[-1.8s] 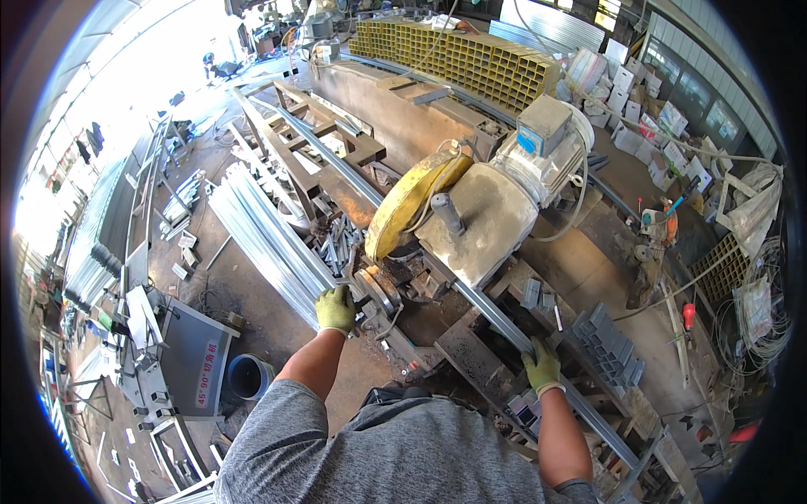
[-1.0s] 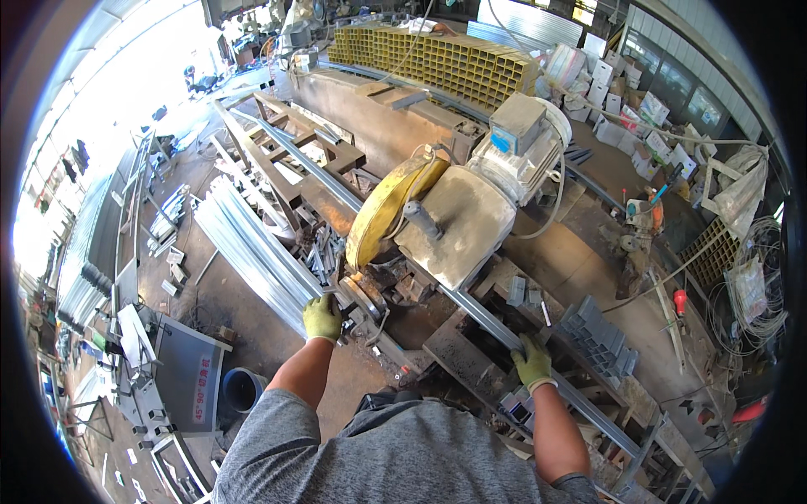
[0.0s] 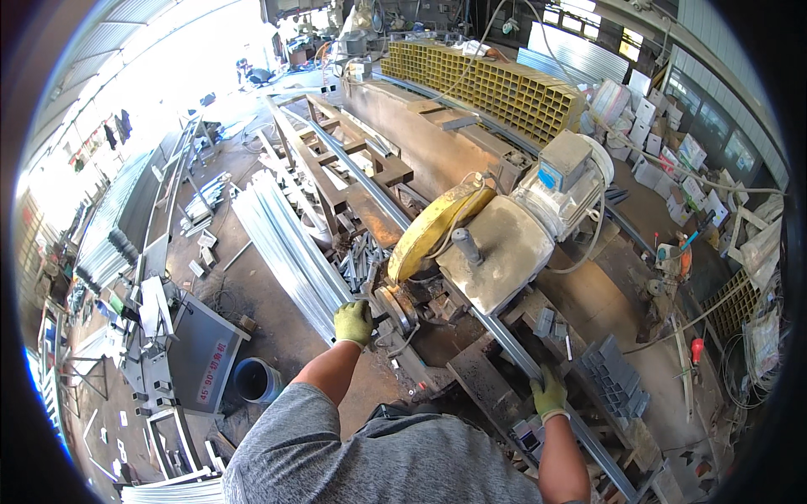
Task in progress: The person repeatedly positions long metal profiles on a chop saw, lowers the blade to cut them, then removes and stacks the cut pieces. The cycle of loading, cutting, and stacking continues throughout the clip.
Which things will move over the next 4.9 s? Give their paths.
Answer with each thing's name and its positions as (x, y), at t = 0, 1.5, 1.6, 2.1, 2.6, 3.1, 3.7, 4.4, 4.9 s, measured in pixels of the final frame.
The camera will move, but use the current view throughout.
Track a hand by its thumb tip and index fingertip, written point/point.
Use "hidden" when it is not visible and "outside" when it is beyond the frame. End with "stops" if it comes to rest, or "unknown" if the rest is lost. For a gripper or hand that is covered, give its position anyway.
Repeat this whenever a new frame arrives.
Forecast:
galvanized square steel tube: (532, 370) (532, 370) (533, 370) (534, 370) (534, 371) (537, 375) (558, 402) (559, 403) (545, 384)

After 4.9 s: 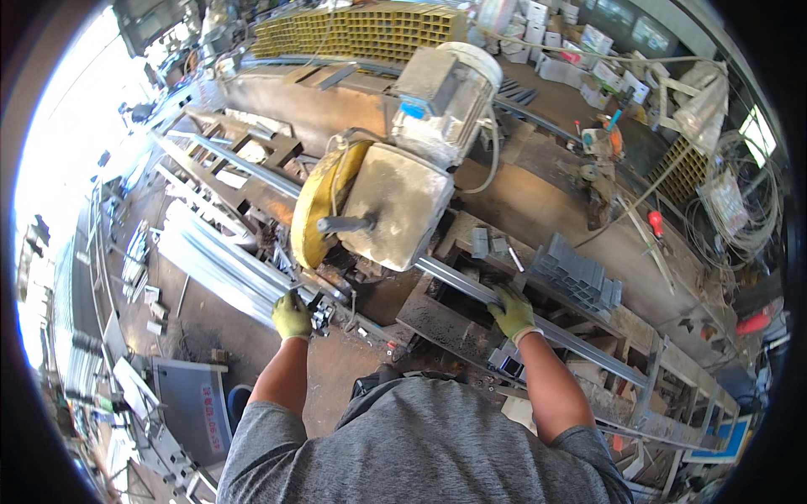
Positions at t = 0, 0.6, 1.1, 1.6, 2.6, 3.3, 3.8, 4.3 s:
galvanized square steel tube: (504, 305) (500, 304) (500, 305) (502, 308) (554, 333) outside outside outside
left hand: (297, 295)/(295, 294) (299, 296)/(297, 293) (306, 305)/(296, 295) (274, 286)/(272, 286) (460, 297)/(469, 278) (525, 432)/(554, 416) (463, 440)/(496, 451) outside
right hand: (490, 306)/(496, 286) (490, 308)/(495, 285) (493, 311)/(498, 289) (489, 312)/(497, 291) (564, 350)/(569, 333) outside outside outside

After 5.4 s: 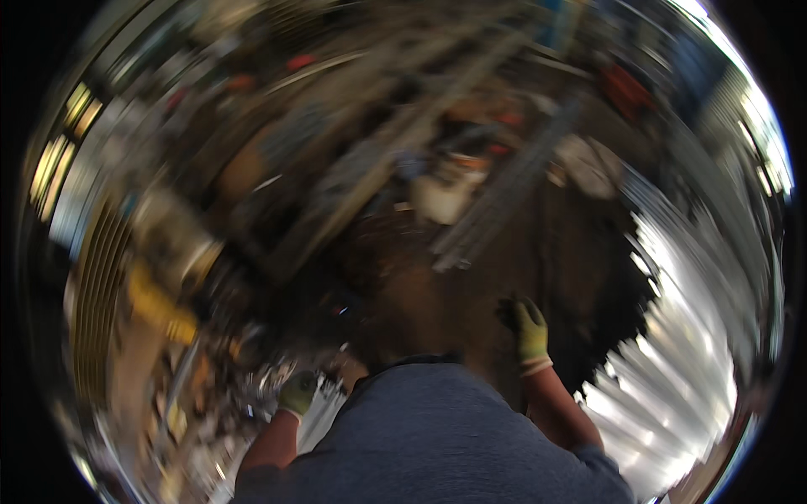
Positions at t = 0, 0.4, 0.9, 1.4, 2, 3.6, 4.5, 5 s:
galvanized square steel tube: (156, 378) (156, 378) (176, 375) (190, 369) (204, 269) (287, 222) (337, 187) (273, 235)
left hand: (314, 380)/(311, 374) (206, 403)/(193, 402) (195, 368)/(191, 358) (204, 366)/(194, 351) (248, 284)/(238, 272) (312, 187)/(308, 173) (354, 151)/(343, 143) (292, 207)/(286, 197)
right hand: (517, 302)/(511, 293) (386, 284)/(386, 278) (360, 290)/(361, 279) (343, 280)/(343, 269) (394, 222)/(394, 219) (400, 106)/(399, 103) (394, 107)/(392, 100) (401, 111)/(400, 108)

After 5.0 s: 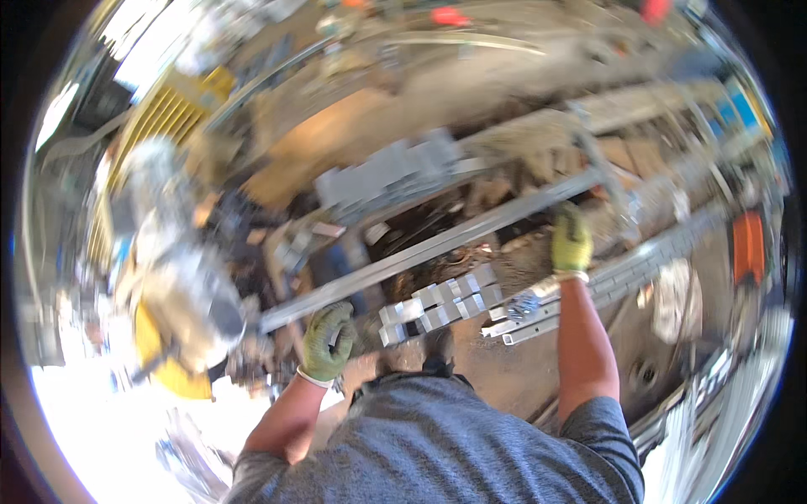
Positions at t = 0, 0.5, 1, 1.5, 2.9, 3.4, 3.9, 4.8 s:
left hand: (351, 328)/(346, 310) (276, 439)/(287, 433) (296, 409)/(285, 408) (272, 407)/(273, 398) (272, 405)/(272, 399) (276, 406)/(271, 397) (318, 451)/(323, 452) (313, 429)/(315, 429)
right hand: (560, 218)/(562, 208) (454, 250)/(450, 230) (353, 361)/(339, 342) (362, 353)/(351, 334) (370, 357)/(352, 329) (362, 354)/(345, 326) (353, 351)/(341, 325) (359, 355)/(338, 331)

